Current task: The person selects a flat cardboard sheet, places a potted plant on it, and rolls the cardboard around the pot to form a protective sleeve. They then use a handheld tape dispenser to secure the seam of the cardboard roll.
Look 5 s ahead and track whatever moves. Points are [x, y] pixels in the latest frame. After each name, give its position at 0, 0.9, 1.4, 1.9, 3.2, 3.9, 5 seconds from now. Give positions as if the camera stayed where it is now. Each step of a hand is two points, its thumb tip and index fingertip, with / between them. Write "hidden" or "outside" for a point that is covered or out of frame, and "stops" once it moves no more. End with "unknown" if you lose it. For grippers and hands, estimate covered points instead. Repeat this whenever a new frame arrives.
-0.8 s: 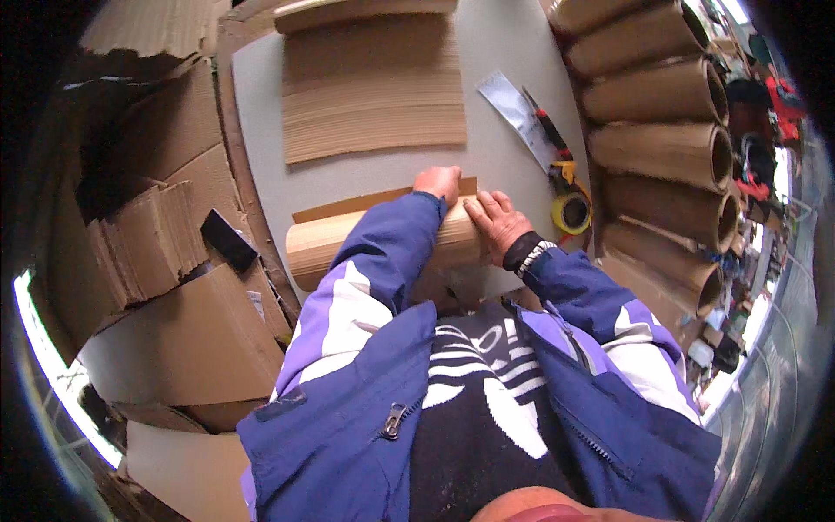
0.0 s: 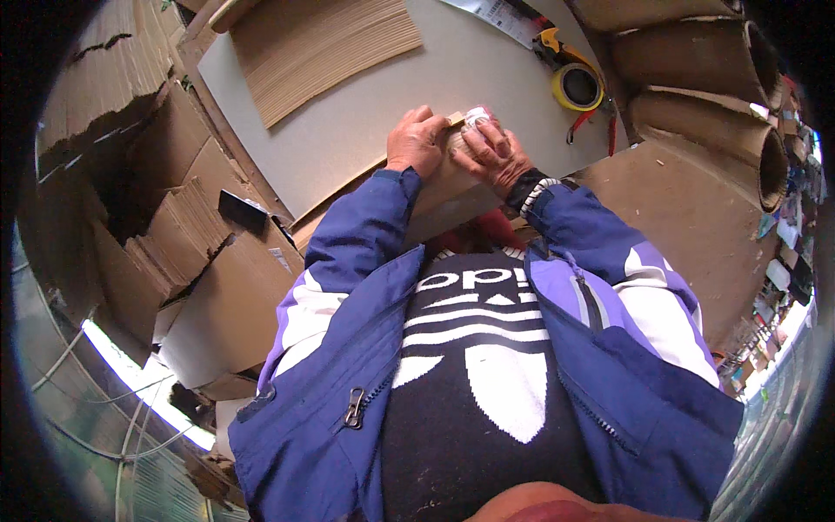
rolled cardboard sleeve with potted plant: [417, 193] [396, 200] [394, 198] [391, 196] [453, 171] [381, 115] [403, 165]
yellow handheld tape dispenser: [571, 74] [551, 67] [496, 133] [484, 135] [534, 253] [446, 101] [476, 157]
left hand: [445, 132]/[450, 124] [460, 190]/[458, 146] [466, 173]/[468, 149] [472, 174]/[475, 157] [475, 182]/[462, 114] [423, 118]/[398, 58] [416, 132]/[401, 93]
right hand: [478, 162]/[455, 153] [566, 72]/[572, 53] [510, 145]/[501, 104] [494, 149]/[489, 110] [531, 290]/[546, 247] [455, 139]/[454, 95] [488, 191]/[483, 153]

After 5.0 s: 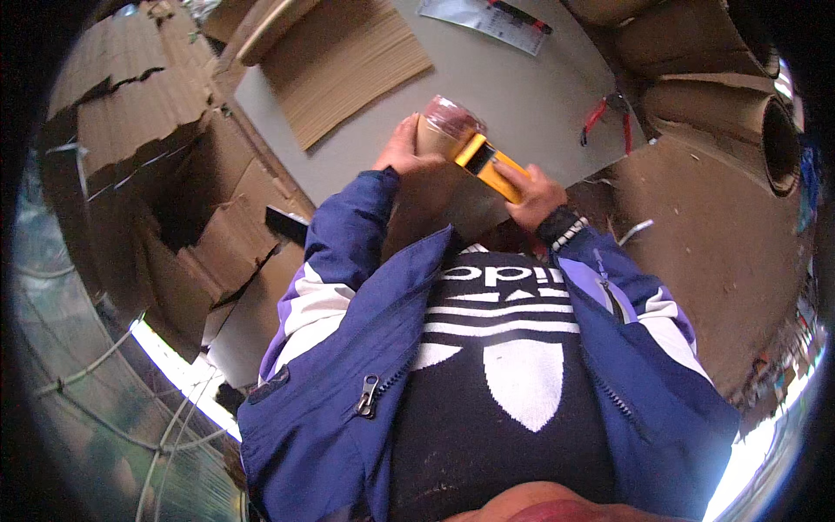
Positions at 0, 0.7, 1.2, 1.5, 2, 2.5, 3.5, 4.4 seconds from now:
rolled cardboard sleeve with potted plant: [428, 179] [398, 160] [370, 138] [362, 142] [436, 193] [406, 157] [369, 142] [450, 185]
yellow handheld tape dispenser: [491, 167] [477, 147] [433, 133] [437, 119] [513, 186] [472, 170] [465, 151] [518, 177]
left hand: [437, 148]/[421, 112] [398, 125]/[376, 92] [390, 117]/[345, 80] [375, 116]/[341, 75] [442, 167]/[442, 130] [435, 142]/[391, 106] [382, 125]/[341, 85] [460, 161]/[441, 116]
right hand: [507, 199]/[497, 163] [499, 172]/[483, 144] [465, 163]/[441, 127] [459, 134]/[440, 114] [526, 209]/[514, 178] [506, 202]/[486, 163] [485, 174]/[464, 141] [533, 206]/[525, 173]

